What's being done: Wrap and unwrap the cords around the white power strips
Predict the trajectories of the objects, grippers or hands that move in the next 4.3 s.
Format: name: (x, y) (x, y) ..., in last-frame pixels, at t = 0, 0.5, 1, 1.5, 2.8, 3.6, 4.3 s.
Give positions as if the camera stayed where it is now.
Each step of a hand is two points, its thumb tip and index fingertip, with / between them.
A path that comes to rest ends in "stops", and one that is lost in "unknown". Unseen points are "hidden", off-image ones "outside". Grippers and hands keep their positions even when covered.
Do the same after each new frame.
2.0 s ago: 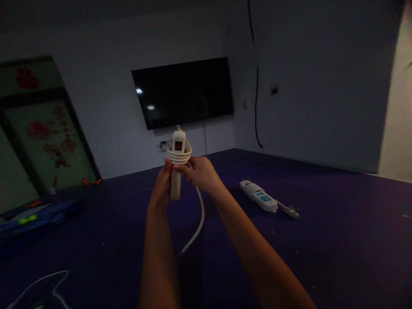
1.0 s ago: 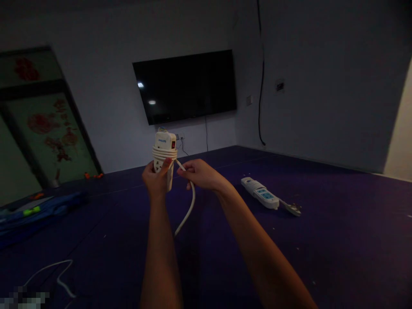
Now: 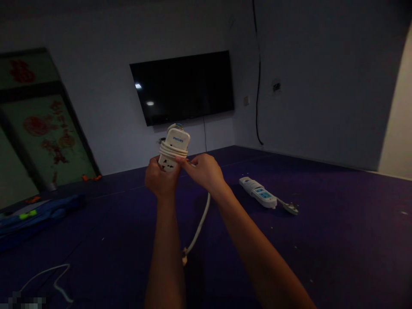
white Philips power strip with cord: (172, 156) (188, 154) (183, 157) (180, 157) (157, 160) (164, 156) (171, 154)
left hand: (179, 161)/(163, 159) (192, 163)/(181, 152) (168, 152)/(177, 154) (163, 150)/(170, 154) (145, 160)/(166, 160) (157, 158)/(169, 160) (175, 157)/(173, 160)
right hand: (176, 159)/(193, 176) (193, 148)/(202, 165) (188, 151)/(201, 165) (184, 153)/(200, 168) (192, 171)/(182, 165) (177, 167)/(173, 170) (179, 168)/(179, 170)

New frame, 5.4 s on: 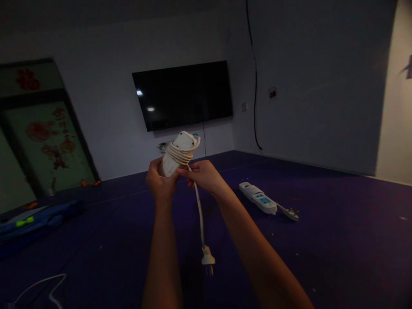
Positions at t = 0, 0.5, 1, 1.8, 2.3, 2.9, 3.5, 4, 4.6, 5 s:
white Philips power strip with cord: (176, 156) (178, 157) (184, 154) (174, 168) (151, 161) (156, 160) (163, 156) (176, 153) (184, 156) (180, 161)
left hand: (181, 170)/(164, 159) (179, 165)/(161, 158) (183, 165)/(169, 155) (159, 164)/(185, 170) (135, 161)/(163, 162) (141, 162)/(167, 160) (162, 161)/(166, 167) (178, 163)/(172, 157) (175, 157)/(179, 166) (168, 156)/(177, 163)
right hand: (174, 174)/(182, 177) (174, 167)/(182, 178) (186, 155)/(186, 175) (176, 166)/(178, 172) (185, 169)/(180, 176) (184, 156)/(182, 173) (173, 171)/(174, 183) (175, 163)/(185, 177) (189, 154)/(195, 174) (186, 158)/(194, 175)

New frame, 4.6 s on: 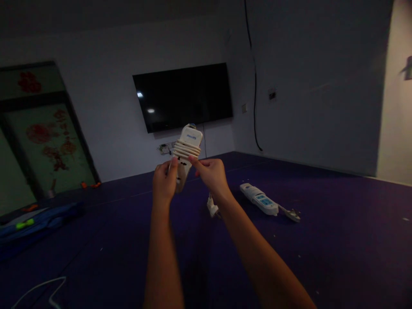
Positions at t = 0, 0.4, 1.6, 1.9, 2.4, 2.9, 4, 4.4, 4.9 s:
white Philips power strip with cord: (185, 157) (181, 162) (171, 161) (163, 161) (173, 158) (186, 152) (185, 159) (180, 160) (183, 160)
left hand: (176, 159)/(180, 167) (169, 158)/(178, 164) (163, 159)/(164, 171) (155, 162)/(156, 172) (174, 164)/(163, 171) (189, 165)/(175, 162) (177, 158)/(178, 172) (172, 161)/(173, 170) (182, 169)/(169, 167)
right hand: (190, 156)/(196, 175) (187, 159)/(195, 176) (186, 160)/(187, 173) (180, 168)/(180, 174) (169, 166)/(176, 176) (180, 156)/(184, 167) (189, 159)/(190, 175) (191, 173)/(193, 175) (181, 166)/(189, 179)

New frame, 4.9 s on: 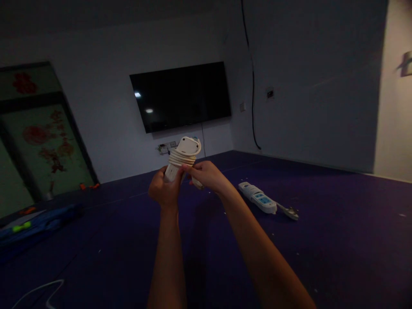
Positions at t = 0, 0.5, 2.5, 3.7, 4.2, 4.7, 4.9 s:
white Philips power strip with cord: (181, 160) (189, 159) (277, 192) stops
left hand: (181, 168)/(167, 167) (188, 167)/(174, 165) (169, 158)/(163, 159) unknown
right hand: (179, 166)/(187, 179) (183, 163)/(187, 171) (269, 190)/(273, 182) (191, 223)/(186, 218) (192, 222)/(186, 217) (193, 219)/(189, 214) (191, 221)/(186, 216)

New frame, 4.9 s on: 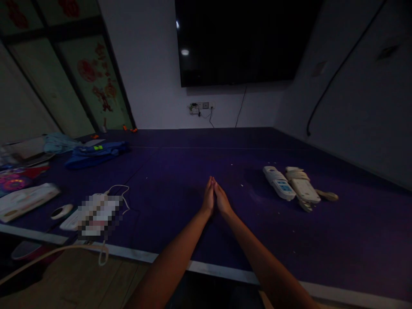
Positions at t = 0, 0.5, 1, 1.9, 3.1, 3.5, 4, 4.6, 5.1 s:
left hand: (213, 182)/(214, 176) (214, 183)/(214, 177) (217, 184)/(218, 178) (208, 180)/(211, 175) (207, 180)/(211, 175) (205, 179)/(212, 176) (213, 185)/(207, 180) (195, 178)/(203, 186) (197, 177)/(200, 191)
right hand: (215, 183)/(210, 178) (216, 183)/(211, 177) (219, 182)/(214, 176) (224, 180)/(217, 174) (224, 179)/(218, 174) (224, 179)/(218, 175) (219, 186)/(222, 179) (228, 178)/(224, 190) (226, 178)/(227, 194)

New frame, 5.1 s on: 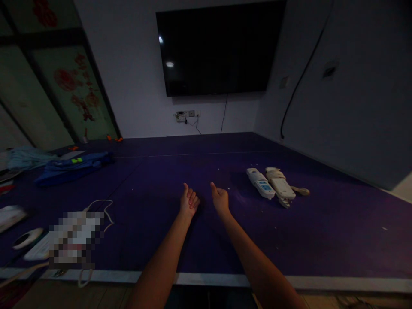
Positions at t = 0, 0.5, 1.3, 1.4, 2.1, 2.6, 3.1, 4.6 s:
left hand: (185, 184)/(188, 198) (185, 184)/(188, 198) (190, 187)/(209, 186) unknown
right hand: (212, 183)/(214, 198) (212, 182)/(214, 198) (192, 205)/(189, 192) unknown

